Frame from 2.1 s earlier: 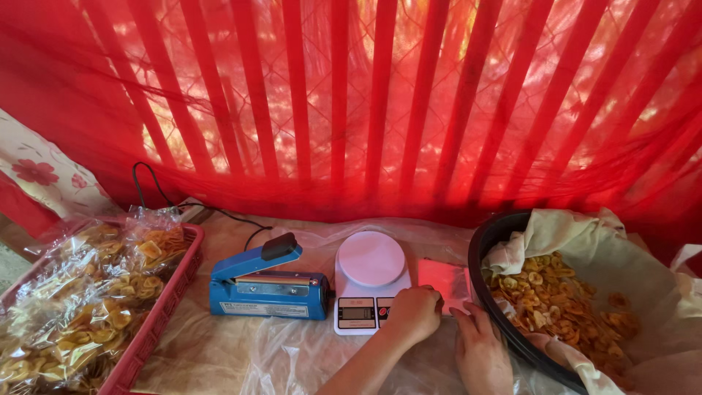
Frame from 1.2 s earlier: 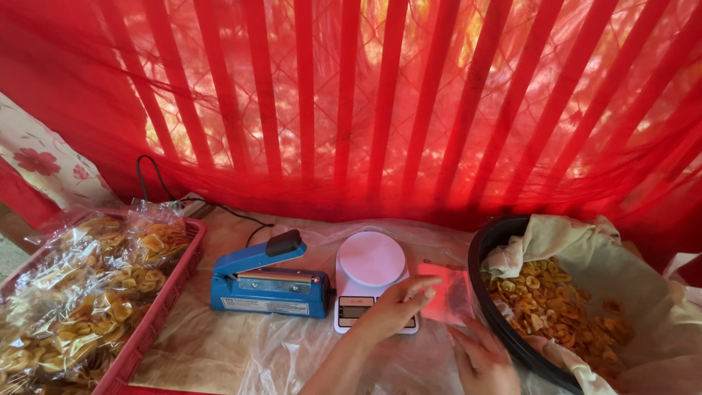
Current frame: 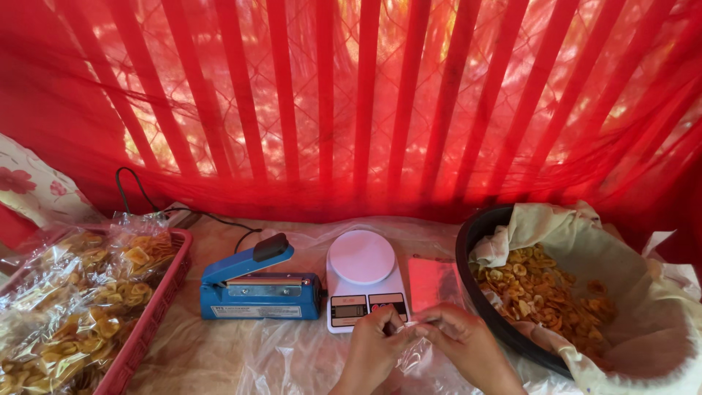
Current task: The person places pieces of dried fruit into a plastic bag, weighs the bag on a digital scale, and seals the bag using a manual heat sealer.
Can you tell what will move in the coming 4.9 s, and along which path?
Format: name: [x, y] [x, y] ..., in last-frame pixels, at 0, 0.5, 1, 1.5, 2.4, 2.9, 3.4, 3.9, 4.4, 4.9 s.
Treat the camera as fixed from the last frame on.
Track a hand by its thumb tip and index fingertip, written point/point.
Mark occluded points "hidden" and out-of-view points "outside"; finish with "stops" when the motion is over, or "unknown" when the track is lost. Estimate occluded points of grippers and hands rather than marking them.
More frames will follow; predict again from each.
small clear plastic bag: [415, 349] [404, 331] [419, 305] [431, 275] [434, 275] [438, 280] [445, 286] stops
handful of dried fruit chips: hidden hidden hidden hidden [533, 281] [550, 259] [447, 252] [444, 259] [441, 265] [440, 267]
left hand: [419, 330]/[399, 339] [394, 308]/[401, 322] [407, 315]/[404, 306] [411, 272]/[424, 260] [404, 282]/[423, 252] [413, 280]/[431, 255] [435, 281]/[439, 260] [442, 279]/[442, 254] [443, 279]/[442, 252] [448, 283]/[444, 254]
right hand: [417, 330]/[415, 319] [406, 320]/[417, 311] [430, 317]/[423, 291] [526, 265]/[523, 258] [529, 298]/[518, 271] [540, 263]/[536, 251] [445, 257]/[439, 243] [448, 267]/[438, 246] [453, 272]/[449, 250] [446, 257]/[444, 247]

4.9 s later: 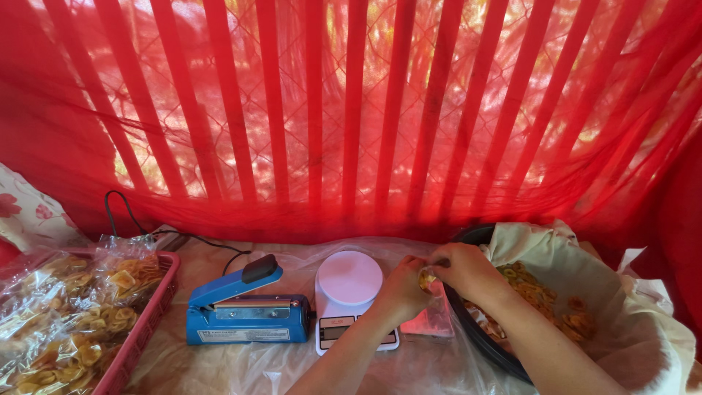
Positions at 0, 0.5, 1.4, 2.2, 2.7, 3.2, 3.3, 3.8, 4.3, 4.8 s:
small clear plastic bag: [433, 298] [430, 298] [426, 295] [423, 289] [424, 293] [417, 294] [415, 296] [419, 276] [407, 270] [409, 278]
handful of dried fruit chips: [427, 280] [424, 277] [419, 280] [420, 278] [424, 294] [417, 299] [415, 304] [424, 286] [407, 285] [408, 294]
left hand: [435, 296]/[430, 267] [433, 298]/[429, 265] [430, 290]/[424, 268] [427, 290]/[419, 255] [414, 275]/[419, 256] [408, 284]/[413, 258] [406, 286]/[411, 265] [419, 274]/[414, 249] [418, 266]/[406, 244] [401, 277]/[404, 253]
right hand: [432, 270]/[430, 261] [429, 258]/[430, 254] [421, 269]/[422, 266] [426, 273]/[427, 266] [419, 279]/[409, 274] [417, 287]/[411, 279] [416, 289]/[413, 281] [424, 272]/[428, 269] [484, 309]/[482, 290] [484, 308]/[481, 289]

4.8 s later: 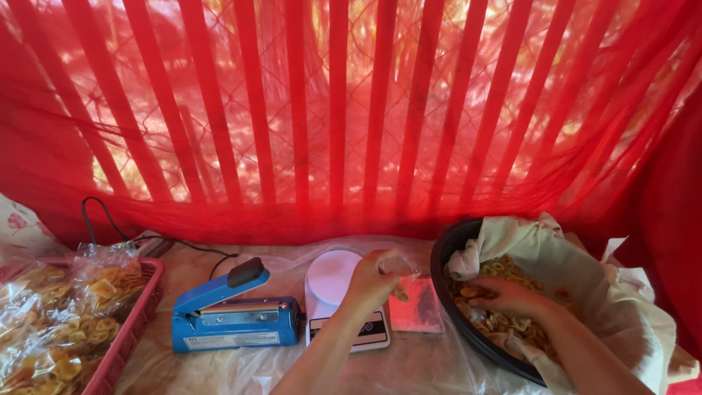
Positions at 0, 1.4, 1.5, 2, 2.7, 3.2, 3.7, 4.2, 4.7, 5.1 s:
small clear plastic bag: [399, 276] [421, 297] [422, 296] [416, 293] [387, 286] [348, 279] [330, 278] [330, 278] [339, 281] [343, 279]
handful of dried fruit chips: [399, 293] [422, 310] [424, 309] hidden hidden hidden hidden hidden hidden hidden
handful of dried fruit chips: [473, 292] [475, 279] [450, 273] [420, 287] hidden hidden hidden hidden hidden hidden
left hand: [392, 276]/[394, 251] [421, 291]/[425, 271] [420, 292]/[426, 272] [416, 286]/[416, 265] [378, 273]/[378, 254] [332, 299]/[340, 274] [322, 314]/[328, 283] [326, 312]/[334, 279] [328, 308]/[334, 277] [321, 320]/[333, 291]
right hand: [475, 303]/[472, 283] [486, 274]/[476, 267] [454, 274]/[445, 268] [422, 270]/[415, 259] [405, 273]/[406, 268] [379, 285]/[364, 274] [336, 292]/[331, 274] [341, 287]/[335, 273] [353, 294]/[346, 276] [517, 278]/[514, 271]

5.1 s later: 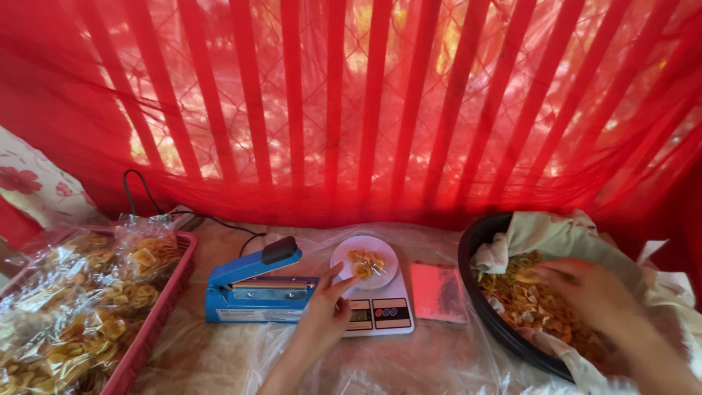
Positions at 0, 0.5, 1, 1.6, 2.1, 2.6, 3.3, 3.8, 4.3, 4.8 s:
left hand: [345, 304]/[357, 277] [337, 314]/[345, 287] [350, 338]/[360, 315] [348, 334]/[358, 318] [349, 334]/[357, 317] [354, 334]/[360, 317] [354, 331]/[361, 314] [358, 331]/[364, 314] [346, 331]/[353, 311] [344, 331]/[349, 314]
right hand: [547, 276]/[544, 269] [606, 262]/[607, 254] [494, 276]/[494, 267] [497, 273]/[492, 263] [519, 292]/[511, 273] [541, 277]/[534, 272] [544, 286]/[537, 285] [391, 310]/[385, 299] [431, 295]/[423, 281] [515, 272]/[504, 259]

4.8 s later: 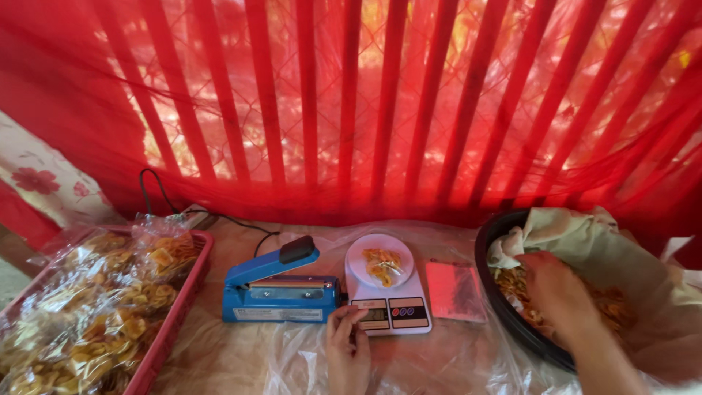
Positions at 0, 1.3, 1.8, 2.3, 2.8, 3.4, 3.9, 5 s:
small clear plastic bag: [383, 268] [383, 268] [383, 268] [383, 268] [383, 268] [383, 268] [382, 272] [418, 289]
small pinch of dried fruit chips: hidden [486, 280] [386, 303] [387, 305] [384, 294] [384, 294] hidden hidden
left hand: [360, 331]/[365, 314] [363, 328]/[370, 313] [364, 329]/[370, 315] [363, 327]/[368, 313] [364, 328]/[369, 313] [362, 331]/[368, 314] [377, 301]/[373, 279] [388, 277]/[390, 268]
right hand: [533, 273]/[522, 260] [492, 286]/[482, 275] [407, 313]/[392, 293] [408, 330]/[405, 317] [400, 336]/[405, 330] [421, 308]/[420, 299] [412, 303]/[399, 281] [444, 284]/[445, 277]

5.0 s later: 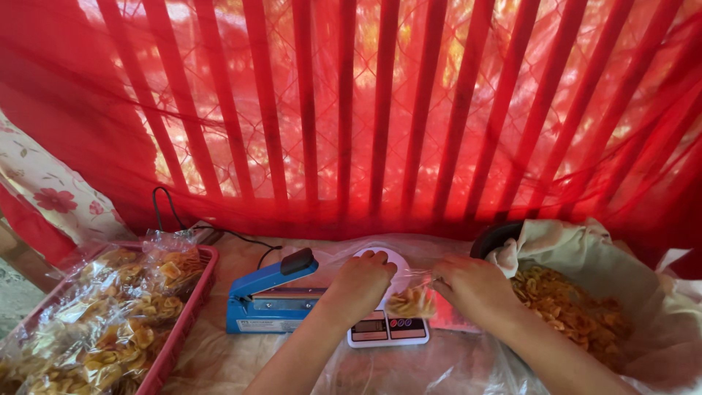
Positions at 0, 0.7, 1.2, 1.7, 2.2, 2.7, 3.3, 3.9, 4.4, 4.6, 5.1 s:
small clear plastic bag: [410, 296] [411, 284] [409, 290] [425, 285] [417, 294] [421, 302] [404, 288] [400, 295] [398, 297] [389, 274] [384, 267]
left hand: [383, 285]/[385, 277] [391, 264]/[380, 240] [399, 274]/[404, 263] [408, 287]/[408, 277] [391, 286]/[393, 284] [404, 298]/[408, 290] [375, 287]/[383, 280] [378, 275]/[389, 273] [378, 271]/[391, 275] [375, 250]/[379, 250] [369, 281]/[372, 274]
right hand: [436, 293]/[437, 286] [429, 272]/[427, 256] [430, 277]/[422, 273] [443, 264]/[438, 261] [447, 271]/[435, 272] [415, 279]/[412, 254] [420, 275]/[414, 273] [414, 289]/[407, 278] [419, 277]/[411, 277] [411, 257]/[408, 256] [408, 282]/[407, 274]

